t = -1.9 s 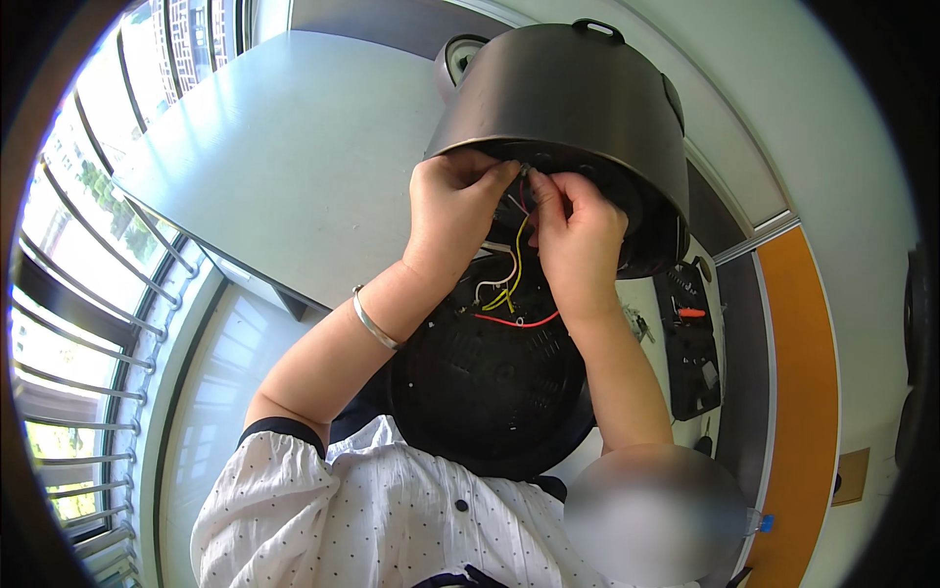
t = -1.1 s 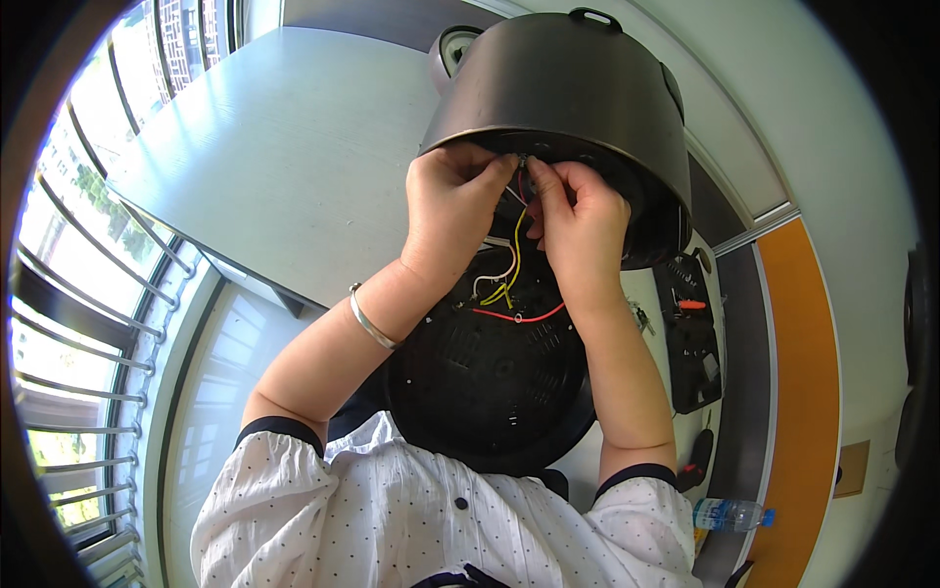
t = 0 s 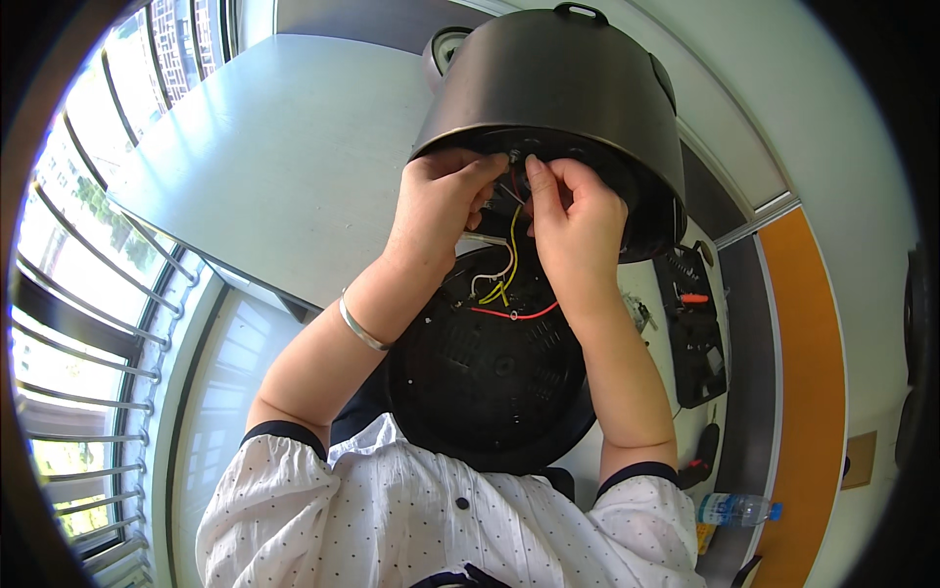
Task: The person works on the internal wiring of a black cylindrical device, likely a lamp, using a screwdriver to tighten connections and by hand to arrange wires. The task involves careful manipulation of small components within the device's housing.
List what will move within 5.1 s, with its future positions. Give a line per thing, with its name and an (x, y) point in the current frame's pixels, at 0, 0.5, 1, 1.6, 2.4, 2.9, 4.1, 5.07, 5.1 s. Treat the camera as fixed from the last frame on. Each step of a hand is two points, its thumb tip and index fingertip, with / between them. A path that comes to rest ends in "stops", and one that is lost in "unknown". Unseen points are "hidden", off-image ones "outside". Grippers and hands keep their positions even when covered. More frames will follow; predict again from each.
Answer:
yellow and white wires with sleeve: (514, 228) (514, 233) (477, 242) (467, 231) (470, 231) (473, 236) (473, 236) hidden hidden
round black base cover: (489, 360) (489, 360) (489, 360) (489, 360) (489, 360) (488, 371) (487, 373) (409, 384) (411, 372)
left hand: (499, 160)/(494, 180) (497, 157)/(496, 178) (452, 211)/(453, 212) (444, 202)/(440, 208) (440, 214)/(442, 212) (451, 288)/(463, 265) (448, 310)/(465, 309) (351, 250)/(366, 244) (336, 248)/(351, 243)
right hand: (532, 167)/(536, 178) (532, 179)/(528, 164) (581, 297)/(580, 282) outside (571, 341)/(573, 326) (577, 297)/(571, 285) (524, 284)/(503, 267) (457, 291)/(440, 267) (439, 291)/(423, 269)

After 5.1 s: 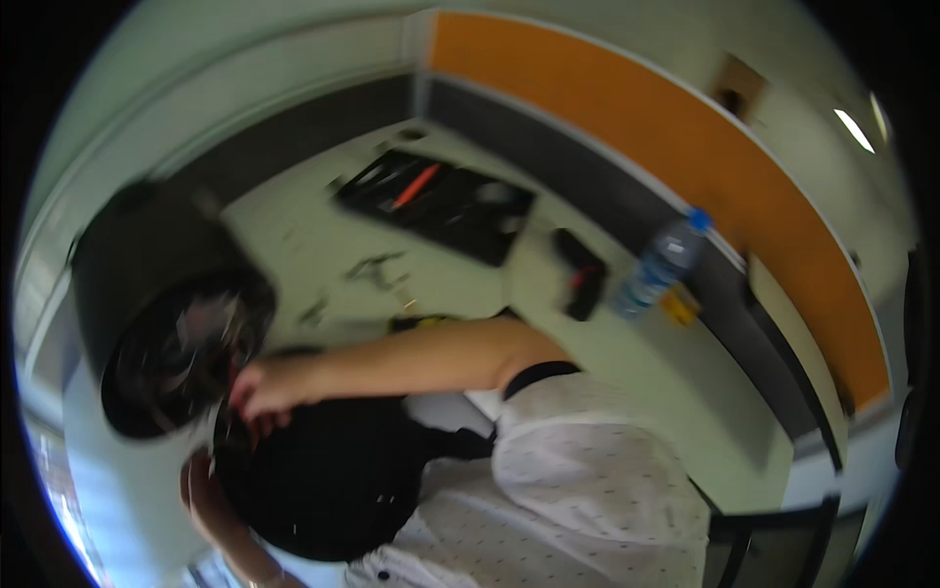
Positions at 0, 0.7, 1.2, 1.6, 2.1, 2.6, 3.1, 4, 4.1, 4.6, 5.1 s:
black and yellow screwdriver: (414, 322) (414, 322) (414, 322) (414, 322) (414, 322) (414, 322) (414, 322) (414, 322) (414, 322) (414, 322) (409, 289)
round black base cover: (319, 463) (339, 417) (340, 414) (322, 422) (316, 433) (335, 421) (343, 414) (334, 409) stops
left hand: (195, 459)/(200, 445) (201, 396)/(210, 382) (201, 397)/(212, 383) (209, 401)/(215, 389) (208, 379)/(217, 369) (212, 381)/(211, 367) (206, 361)/(214, 346) (206, 377)/(209, 359) (203, 381)/(208, 364) stops
right hand: (249, 416)/(237, 411) (265, 375)/(257, 368) (273, 375)/(261, 365) (288, 373)/(266, 360) (281, 360)/(261, 351) (262, 377)/(242, 369) (263, 376)/(245, 367) (361, 325)/(346, 309) (392, 314)/(382, 298) (460, 295)/(456, 279) (422, 297)/(412, 284)

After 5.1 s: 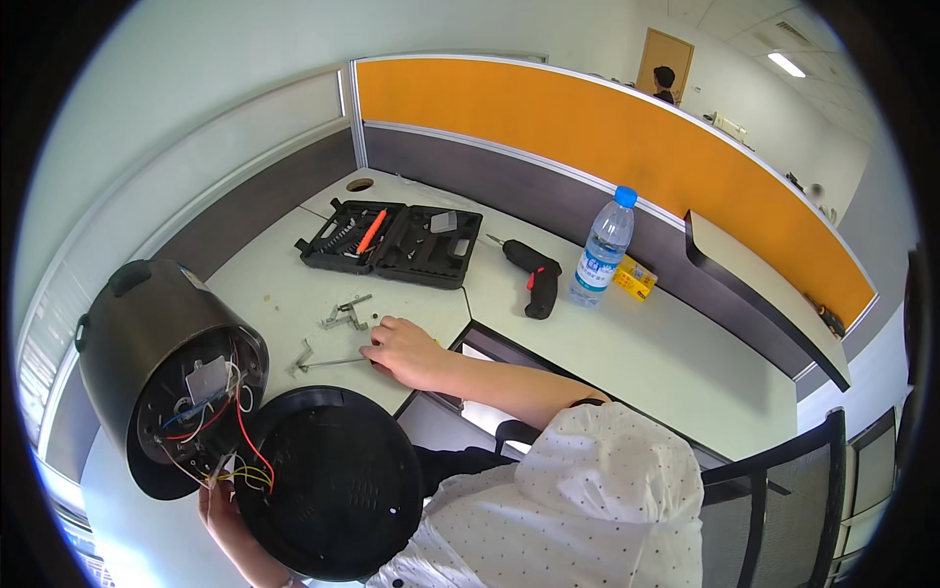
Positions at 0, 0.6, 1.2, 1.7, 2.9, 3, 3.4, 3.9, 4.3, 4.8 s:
black and yellow screwdriver: (363, 360) (366, 328) (374, 336) (391, 322) (371, 300) (371, 297) (372, 291) (367, 298) (354, 394) (304, 416)
small bent metal bracket: (301, 357) (301, 339) (298, 348) (299, 318) (305, 308) (308, 304) (308, 316) (300, 333) stops
right hand: (379, 364)/(368, 355) (385, 336)/(372, 331) (378, 327)/(366, 320) (367, 312)/(370, 317) (356, 285)/(354, 302) (357, 281)/(356, 299) (358, 276)/(357, 295) (345, 293)/(349, 300) (370, 401)/(354, 387) (326, 416)/(295, 397)

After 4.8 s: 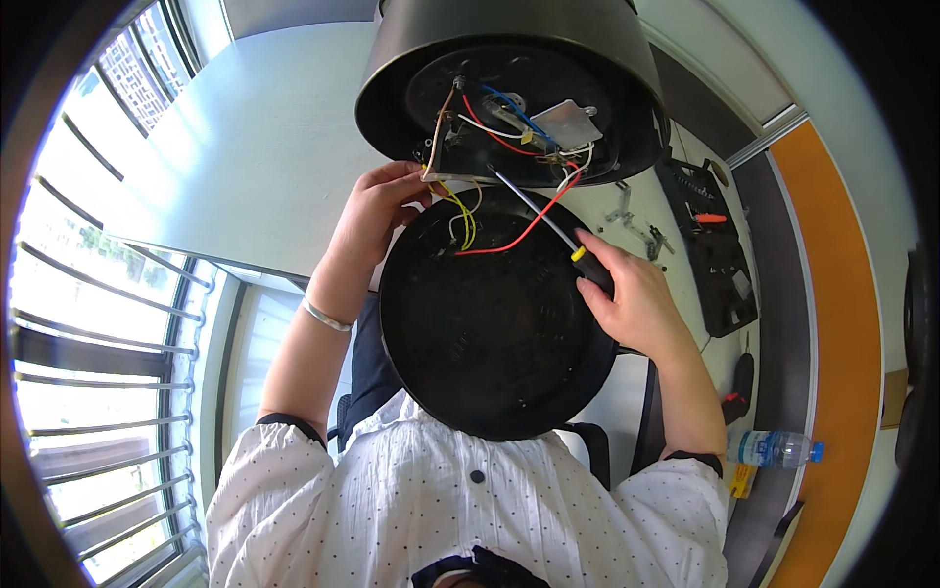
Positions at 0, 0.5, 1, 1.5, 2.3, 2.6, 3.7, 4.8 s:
black and yellow screwdriver: (586, 263) (564, 250) (553, 247) (542, 250) (529, 259) (519, 259) (519, 278) (539, 290)
yellow and white wires with sleeve: (438, 185) (441, 185) (439, 186) (438, 188) (427, 197) (420, 193) stops
left hand: (424, 170)/(436, 176) (428, 169)/(440, 172) (427, 167)/(441, 171) (418, 164)/(437, 172) (435, 172)/(456, 168) (423, 170)/(443, 166) (427, 162)/(452, 173) (406, 204)/(403, 182)
right hand: (587, 282)/(587, 237) (565, 271)/(571, 226) (554, 267)/(563, 222) (541, 272)/(553, 229) (526, 279)/(542, 240) (518, 281)/(533, 252) (508, 287)/(501, 288) (536, 300)/(525, 300)

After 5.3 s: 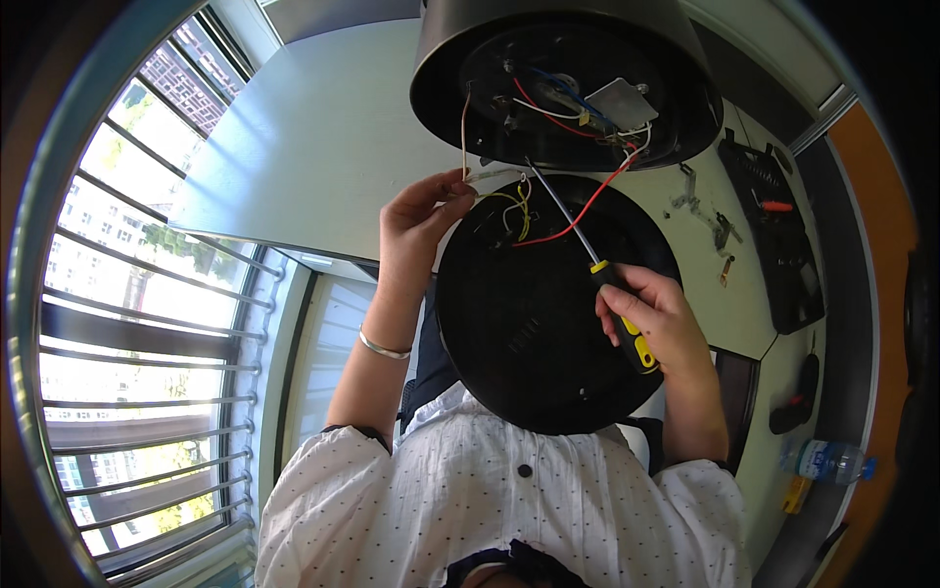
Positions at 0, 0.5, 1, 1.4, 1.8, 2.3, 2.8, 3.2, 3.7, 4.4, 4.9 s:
black and yellow screwdriver: (607, 281) (614, 281) (625, 290) (626, 293) (627, 295) (629, 299) (609, 266) (598, 267) (591, 264) (590, 269) (591, 275)
yellow and white wires with sleeve: (477, 182) (479, 184) (479, 184) (479, 184) (479, 184) (479, 184) (479, 184) (479, 184) (481, 186) (468, 210) (477, 205)
left hand: (464, 199)/(463, 174) (370, 233)/(374, 189) (232, 579)/(122, 456) (220, 551)/(123, 480) (251, 587)/outside outside unknown
right hand: (606, 290)/(594, 287) (616, 290)/(601, 280) (626, 300)/(610, 284) unknown

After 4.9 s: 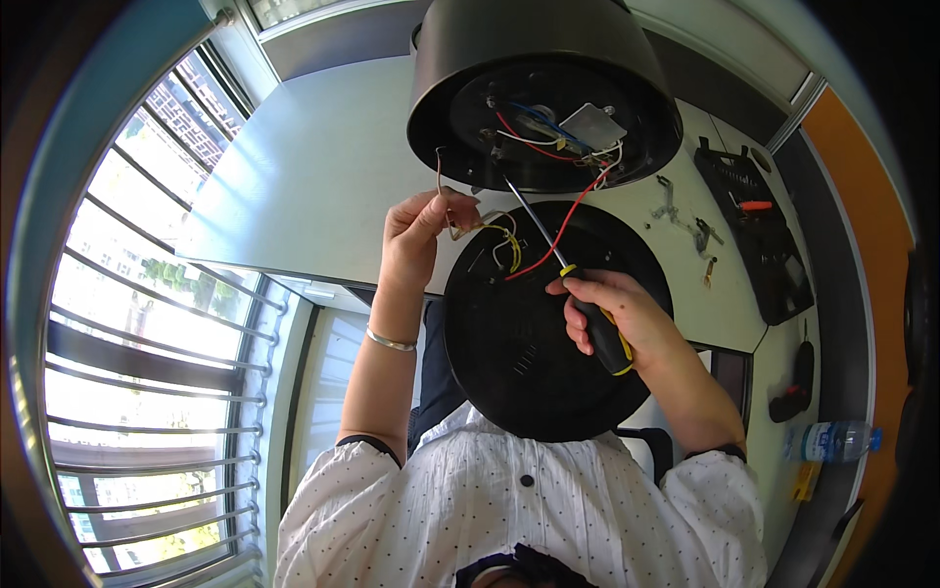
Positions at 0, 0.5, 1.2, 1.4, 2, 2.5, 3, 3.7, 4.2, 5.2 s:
black and yellow screwdriver: (576, 285) (574, 283) (562, 273) (557, 271) (550, 269) (544, 267) (540, 269) stops
left hand: (432, 195)/(471, 199) (432, 178)/(464, 189) (506, 178)/(529, 188) (510, 178)/(533, 187) (509, 175)/(524, 187) (510, 172)/(521, 188) (503, 170)/(516, 186) (507, 173)/(510, 186) (508, 175)/(513, 195) (504, 170)/(504, 191)
right hand: (572, 280)/(557, 296) (571, 276)/(556, 294) (562, 259)/(545, 278) (559, 259)/(542, 278) (556, 252)/(526, 274) (542, 277)/(524, 275) (543, 292)/(526, 279) (546, 314)/(535, 282) (548, 308)/(535, 300) (539, 305)/(523, 293)

